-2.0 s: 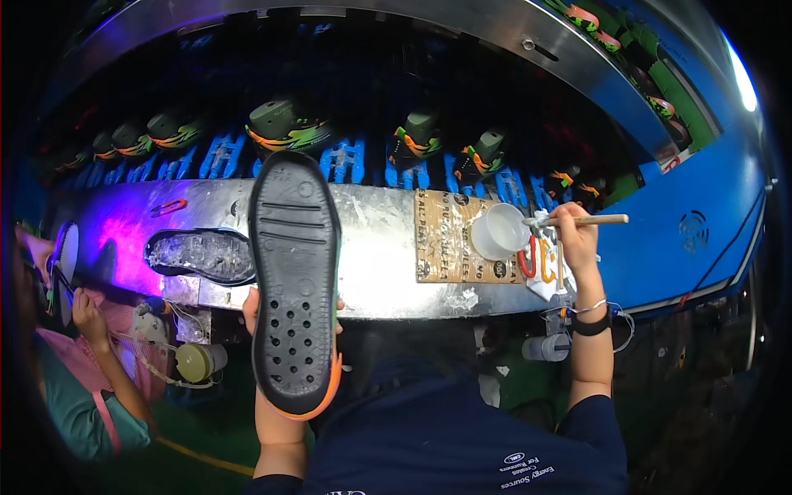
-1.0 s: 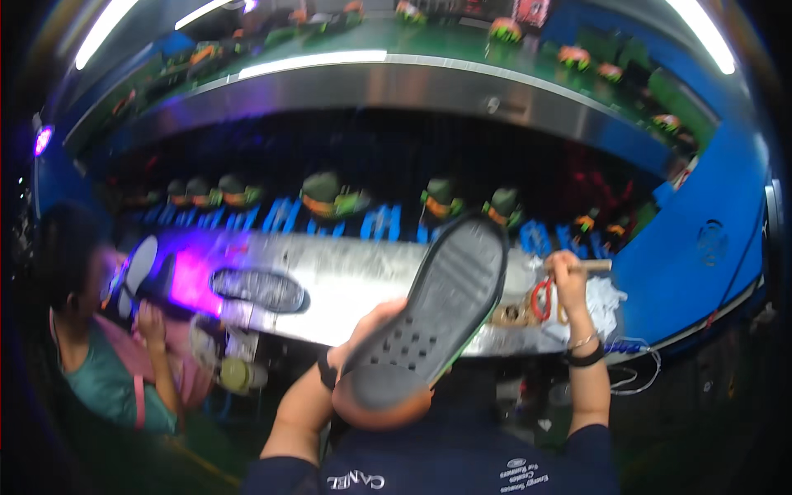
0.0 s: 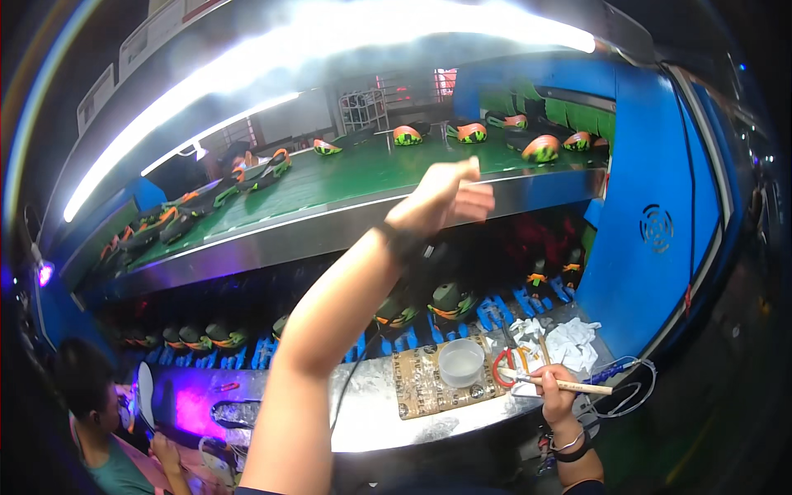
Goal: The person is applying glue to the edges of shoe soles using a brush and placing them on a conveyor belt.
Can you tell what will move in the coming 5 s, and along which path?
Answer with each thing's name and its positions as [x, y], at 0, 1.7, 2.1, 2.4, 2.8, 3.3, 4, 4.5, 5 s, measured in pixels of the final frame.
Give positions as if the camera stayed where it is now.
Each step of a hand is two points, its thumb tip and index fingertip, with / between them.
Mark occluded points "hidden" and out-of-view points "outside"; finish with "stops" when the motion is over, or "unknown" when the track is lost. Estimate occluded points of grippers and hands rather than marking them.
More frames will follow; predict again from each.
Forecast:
wooden-handled glue brush: [559, 384] [584, 363] [586, 375] [582, 372] [559, 374] [556, 383] [515, 334] [503, 342] [493, 336]
black sole with orange heel: [262, 173] [254, 169] [251, 176] [258, 174] [242, 208] [247, 265] [304, 410] [329, 414] [359, 402]
left hand: [475, 160]/[476, 173] [257, 192]/[252, 190] [252, 189]/[250, 179] [263, 201]/[268, 190] [231, 197]/[221, 204] [239, 280]/[265, 276] [290, 410]/[325, 382] [307, 398]/[335, 392] [351, 382]/[381, 383]
right hand: [548, 373]/[536, 377] [581, 349]/[571, 356] [579, 363]/[569, 362] [576, 362]/[568, 362] [554, 359]/[543, 367] [555, 369]/[544, 377] [492, 341]/[492, 338] [483, 351]/[488, 353] [476, 351]/[479, 351]

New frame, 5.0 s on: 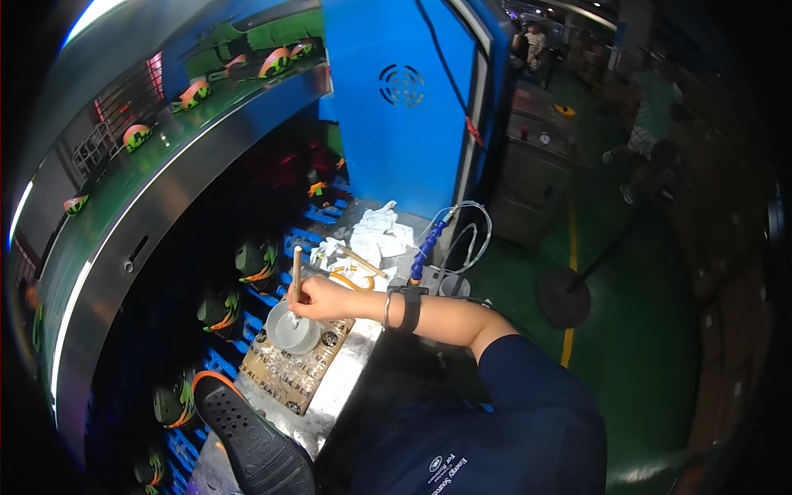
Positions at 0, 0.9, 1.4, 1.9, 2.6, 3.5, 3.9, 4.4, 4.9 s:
wooden-handled glue brush: [297, 282] [278, 302] [280, 300] [299, 317] [289, 308] [326, 361] [305, 299] [309, 289] [390, 250]
black sole with orange heel: [251, 439] [297, 441] [298, 440] [296, 432] [296, 433] [279, 429] [278, 422] [287, 405] [184, 308]
left hand: [233, 425]/[253, 402] [262, 414]/[288, 395] [263, 411]/[291, 390] [261, 413]/[274, 385] [268, 417]/[265, 386] [251, 408]/[244, 377] [255, 407]/[243, 372] [268, 389]/[251, 359] [150, 332]/[132, 292]
right hand: [294, 306]/[298, 304] [266, 335]/[258, 330] [267, 333]/[259, 328] [289, 349]/[287, 346] [281, 343]/[271, 339] [321, 396]/[310, 398] [290, 330]/[284, 322] [286, 313]/[287, 308] [371, 260]/[369, 257]

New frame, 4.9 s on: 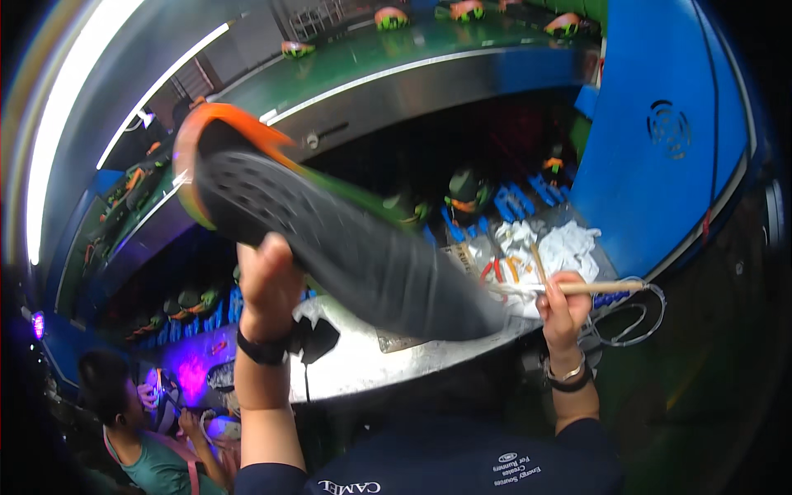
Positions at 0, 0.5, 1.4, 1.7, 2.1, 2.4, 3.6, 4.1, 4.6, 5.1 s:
wooden-handled glue brush: [575, 288] [597, 299] [605, 54] [550, 31] [610, 125] [626, 217] [588, 248] [482, 243] [475, 242] [460, 237]
black sole with orange heel: [334, 235] [468, 9] [537, 28] [488, 15] [496, 18] stops
black sole with orange heel: hidden hidden [131, 157] [131, 157] [168, 134] [175, 113] [156, 217] [275, 376] [277, 378] [314, 381]
left hand: [277, 237]/[283, 175] [447, 326]/[455, 271] [240, 321]/[229, 302] [167, 286]/[162, 282] [153, 147]/[147, 150] [151, 122]/[145, 122] [146, 213]/[175, 163] [268, 352]/[302, 334] [274, 348]/[310, 333] [305, 341]/[332, 334]
right hand: [552, 285]/[552, 279] [584, 292]/[582, 290] [594, 47]/[591, 30] [542, 27]/[539, 29] [598, 132]/[591, 96] [611, 226]/[613, 192] [556, 263]/[552, 255] [459, 259]/[463, 255] [460, 260]/[467, 257] [436, 254]/[436, 247]

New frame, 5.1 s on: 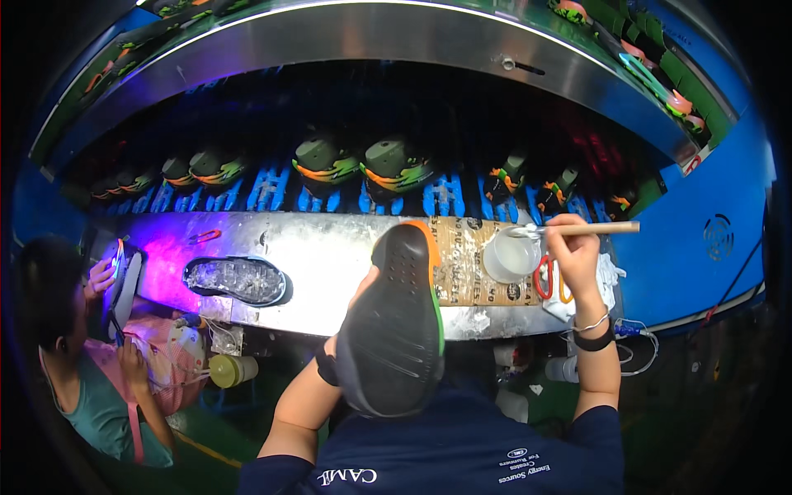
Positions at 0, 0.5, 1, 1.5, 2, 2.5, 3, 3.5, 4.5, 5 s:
wooden-handled glue brush: [575, 229] [525, 228] [531, 227] [532, 257] [525, 263] [537, 312] [563, 288] [596, 309] [596, 305] [595, 298]
black sole with orange heel: [394, 322] [413, 348] [419, 350] [425, 333] [425, 331] [417, 303] [408, 277] outside outside outside
left hand: [376, 267]/[414, 270] [396, 284]/[436, 292] [403, 289]/[440, 298] [411, 281]/[430, 267] [418, 287]/[429, 257] [414, 261]/[414, 222] [412, 228]/[405, 181] outside outside/[227, 0] unknown
right hand: [547, 232]/[548, 227] [485, 238]/[489, 230] [491, 234]/[493, 224] [492, 264]/[497, 258] [483, 264]/[488, 256] [492, 316]/[494, 309] [533, 297]/[531, 282] [596, 298]/[589, 294] [601, 293]/[592, 292] [596, 284]/[587, 284]

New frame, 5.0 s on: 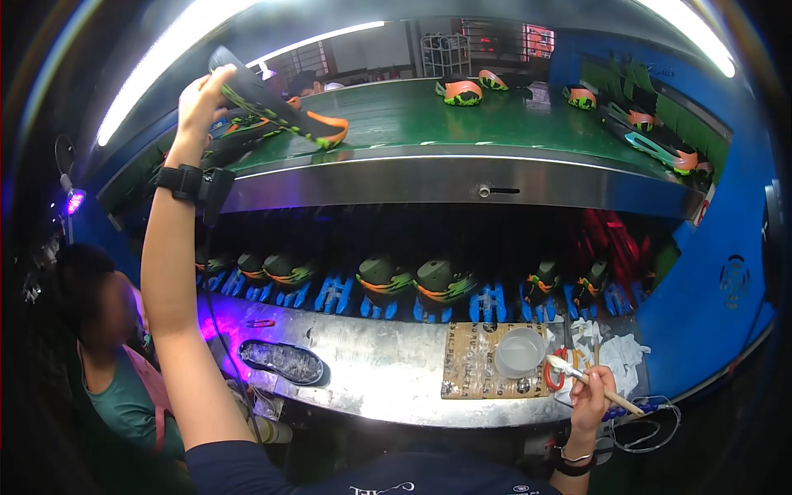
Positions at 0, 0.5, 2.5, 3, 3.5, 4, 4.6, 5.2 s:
wooden-handled glue brush: [596, 386] [590, 357] [523, 377] [530, 369] [517, 353] [535, 323] [526, 372] [639, 389]
black sole with orange heel: [275, 104] [277, 207] [420, 287] [438, 307] [448, 314] [467, 336] [460, 293] [579, 127]
left hand: [236, 74]/[235, 78] [202, 208]/[211, 183] [424, 372]/[424, 309] [432, 364]/[437, 307] [439, 361]/[444, 302] [449, 378]/[456, 309] [451, 344]/[444, 263] [560, 87]/[582, 114]
right hand: [596, 373]/[588, 374] [567, 354]/[568, 347] [487, 387]/[489, 380] [498, 365]/[500, 361] [481, 353]/[482, 348] [503, 313]/[503, 311] [490, 375]/[491, 372] [633, 384]/[631, 381]

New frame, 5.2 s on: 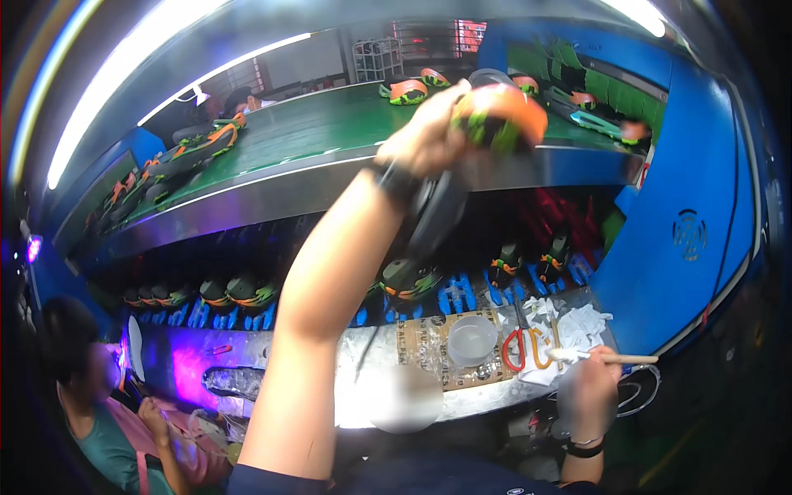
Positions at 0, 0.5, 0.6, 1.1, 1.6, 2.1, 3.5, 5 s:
wooden-handled glue brush: [604, 358] [579, 354] [585, 353] [581, 356] [574, 355] [568, 353] [516, 329] [460, 343]
black sole with orange heel: hidden [208, 150] [208, 150] [208, 150] [191, 141] [200, 142] [375, 399] [376, 274]
left hand: [467, 77]/[497, 100] [210, 157]/[188, 152] [202, 167]/[163, 169] [200, 161]/[164, 166] [189, 137]/[160, 143] [154, 128]/[164, 151] [356, 425]/[381, 396] [362, 356]/[339, 269]
right hand: [596, 354]/[594, 352] [571, 351]/[570, 351] [576, 349]/[576, 349] [569, 356]/[568, 349] unknown

